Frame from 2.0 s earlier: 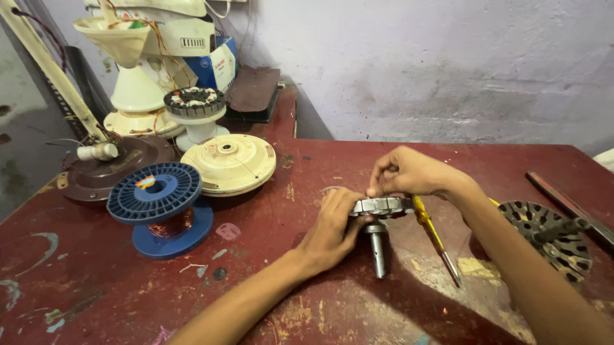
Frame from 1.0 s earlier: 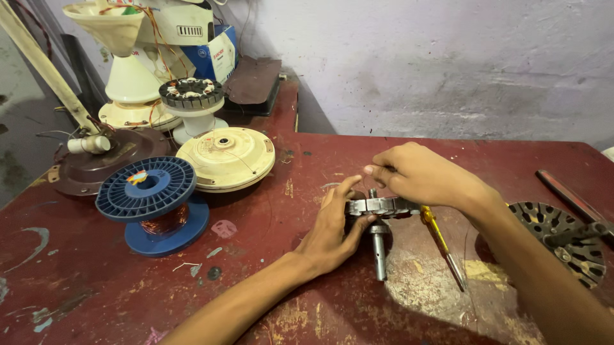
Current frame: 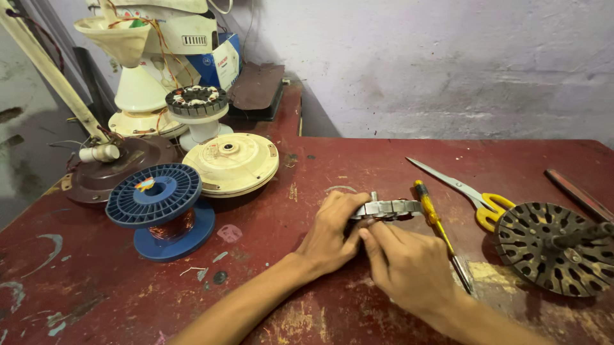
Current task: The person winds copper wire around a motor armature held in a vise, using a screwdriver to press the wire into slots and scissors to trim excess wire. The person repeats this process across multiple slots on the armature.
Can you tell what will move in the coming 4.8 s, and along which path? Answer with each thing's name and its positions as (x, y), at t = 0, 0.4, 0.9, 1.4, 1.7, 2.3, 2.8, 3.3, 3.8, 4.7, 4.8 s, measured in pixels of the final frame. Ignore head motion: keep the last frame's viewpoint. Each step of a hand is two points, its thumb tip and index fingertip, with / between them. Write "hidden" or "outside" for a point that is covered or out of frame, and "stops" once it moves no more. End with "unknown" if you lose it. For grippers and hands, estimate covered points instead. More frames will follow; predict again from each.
thin copper wire strand: (366, 224) (366, 217) (371, 226) hidden hidden hidden hidden (391, 216) (396, 204) (399, 193) (400, 193)
left hand: (362, 224)/(368, 199) (359, 224)/(368, 187) (364, 224)/(370, 206) (379, 226)/(373, 196) (383, 221)/(372, 199) (379, 222)/(367, 202) (370, 229)/(369, 199) (381, 219)/(373, 197) (381, 219)/(375, 196) (388, 219)/(380, 194) (388, 219)/(378, 196)
right hand: (365, 236)/(374, 240) (366, 227)/(379, 240) (370, 238)/(377, 243) (363, 260)/(377, 267) (361, 263)/(377, 269) (362, 268)/(379, 275) (367, 263)/(381, 265) (397, 217)/(420, 228) (401, 200)/(414, 195) (403, 183)/(408, 187) (402, 184)/(405, 191)

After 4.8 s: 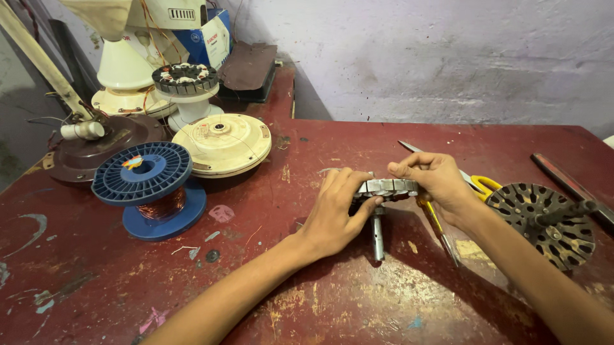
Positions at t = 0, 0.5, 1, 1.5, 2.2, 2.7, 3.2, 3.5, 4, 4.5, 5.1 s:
silver motor armature with shaft: (383, 189) (379, 192) (370, 199) (370, 199) (364, 196) (367, 196) (368, 197) (369, 198) (369, 198) (367, 198) (364, 198)
thin copper wire strand: (391, 176) (383, 182) (373, 185) (373, 182) (373, 181) (364, 204) (360, 207) (358, 212) hidden hidden hidden
left hand: (379, 201)/(370, 179) (358, 199)/(364, 180) (371, 213)/(362, 185) (371, 212)/(363, 186) (371, 209)/(365, 164) (365, 212)/(367, 177) (345, 207)/(357, 189) (349, 205)/(359, 189) (364, 212)/(364, 185) (365, 213)/(356, 189) (365, 209)/(344, 192)
right hand: (393, 167)/(397, 175) (387, 180)/(396, 187) (379, 181)/(390, 189) (376, 175)/(400, 187) (386, 189)/(391, 208) (368, 219)/(383, 227) (357, 220)/(372, 233) (350, 236)/(364, 239) (342, 257)/(355, 258) (335, 263)/(346, 264) (334, 267)/(348, 269)

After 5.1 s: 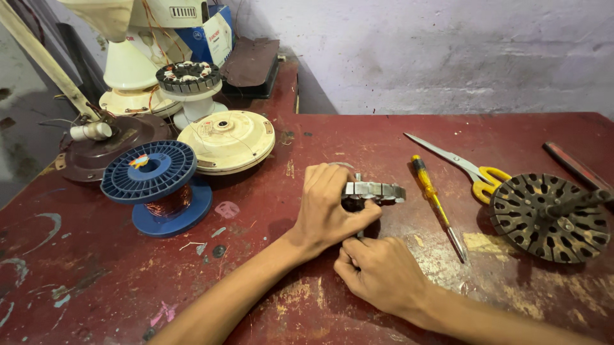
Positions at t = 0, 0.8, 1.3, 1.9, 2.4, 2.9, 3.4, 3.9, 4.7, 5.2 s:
thin copper wire strand: hidden (375, 218) (384, 199) (384, 187) (363, 177) (365, 171) (358, 168) (350, 173) (362, 160) (372, 204)
left hand: (371, 203)/(349, 187) (361, 212)/(356, 180) (359, 207)/(357, 181) (356, 206)/(358, 181) (358, 207)/(358, 183) (363, 210)/(360, 183) (370, 208)/(360, 182) (367, 207)/(358, 180) (363, 207)/(355, 179) (365, 204)/(362, 180)
right hand: (341, 261)/(355, 263) (385, 225)/(400, 238) (401, 192)/(406, 192) (389, 179)/(401, 187) (369, 173)/(376, 169) (370, 166)/(391, 162) (362, 164)/(393, 160) (350, 171)/(378, 171) (368, 148)/(373, 155) (388, 208)/(410, 210)

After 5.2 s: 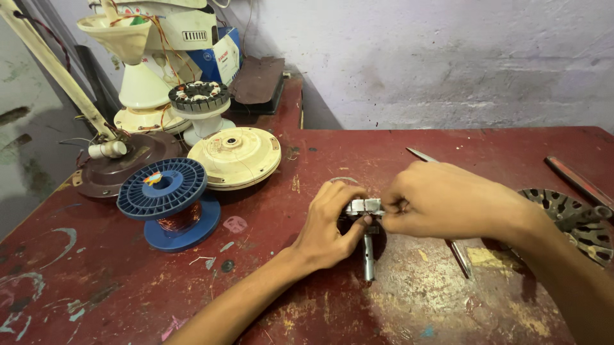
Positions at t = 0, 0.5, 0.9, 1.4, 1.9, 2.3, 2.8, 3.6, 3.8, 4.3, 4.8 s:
yellow screwdriver: (453, 245) (453, 245) (453, 245) (453, 245) (453, 245) (453, 245) (453, 245) (453, 245) (453, 245) (453, 245) (441, 209)
thin copper wire strand: (376, 218) (371, 223) (382, 229) (396, 236) (398, 196) (380, 184) (365, 187) (366, 191) (367, 189) hidden hidden
left hand: (370, 218)/(366, 194) (357, 227)/(366, 203) (365, 223)/(363, 204) (372, 221)/(369, 198) (379, 221)/(371, 201) (378, 222)/(370, 199) (376, 222)/(367, 199) (373, 220)/(363, 200) stops
right hand: (392, 222)/(414, 224) (391, 254)/(404, 256) (372, 272)/(376, 272) (419, 248)/(419, 254) (416, 192)/(423, 190) (379, 174)/(391, 168) (366, 181)/(402, 166) (375, 175)/(398, 178) (374, 175)/(402, 175) (427, 126)/(422, 115) (426, 202)/(459, 209)

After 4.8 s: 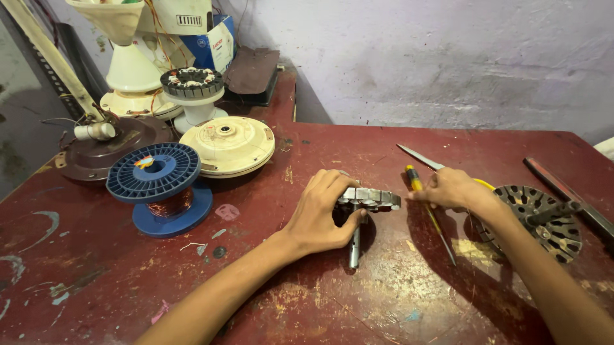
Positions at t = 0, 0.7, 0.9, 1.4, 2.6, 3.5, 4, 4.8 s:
yellow screwdriver: (426, 206) (507, 225) (470, 238) (471, 233) (432, 245) (487, 147) (421, 88) (409, 102)
right hand: (412, 199)/(443, 206) (504, 233)/(509, 206) (464, 246)/(454, 223) (470, 237)/(461, 216) (415, 233)/(419, 226) (495, 142)/(484, 130) (428, 79)/(412, 85) (415, 98)/(402, 103)

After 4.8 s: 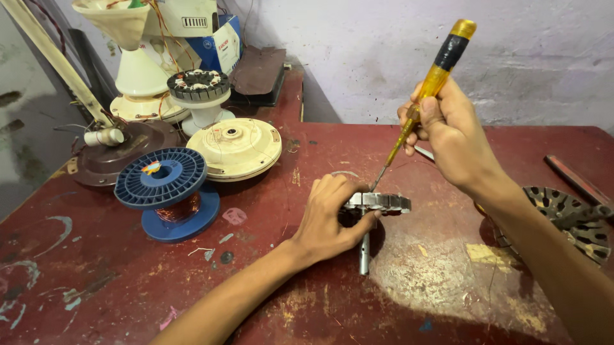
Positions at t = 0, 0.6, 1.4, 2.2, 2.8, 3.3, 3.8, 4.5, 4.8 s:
yellow screwdriver: (420, 103) (398, 121) (398, 159) (424, 168) (410, 112) (449, 121) (464, 204) (457, 205) (457, 205)
left hand: (376, 216)/(366, 192) (378, 214)/(366, 196) (375, 217)/(369, 193) (375, 218)/(372, 197) (378, 217)/(372, 194) (380, 217)/(378, 196) (378, 223)/(372, 194) (369, 218)/(357, 192) (368, 214)/(351, 199)
right hand: (427, 96)/(413, 102) (396, 121)/(386, 132) (386, 173)/(392, 173) (410, 193)/(407, 183) (400, 136)/(396, 124) (446, 126)/(453, 125) (447, 187)/(458, 196) stops

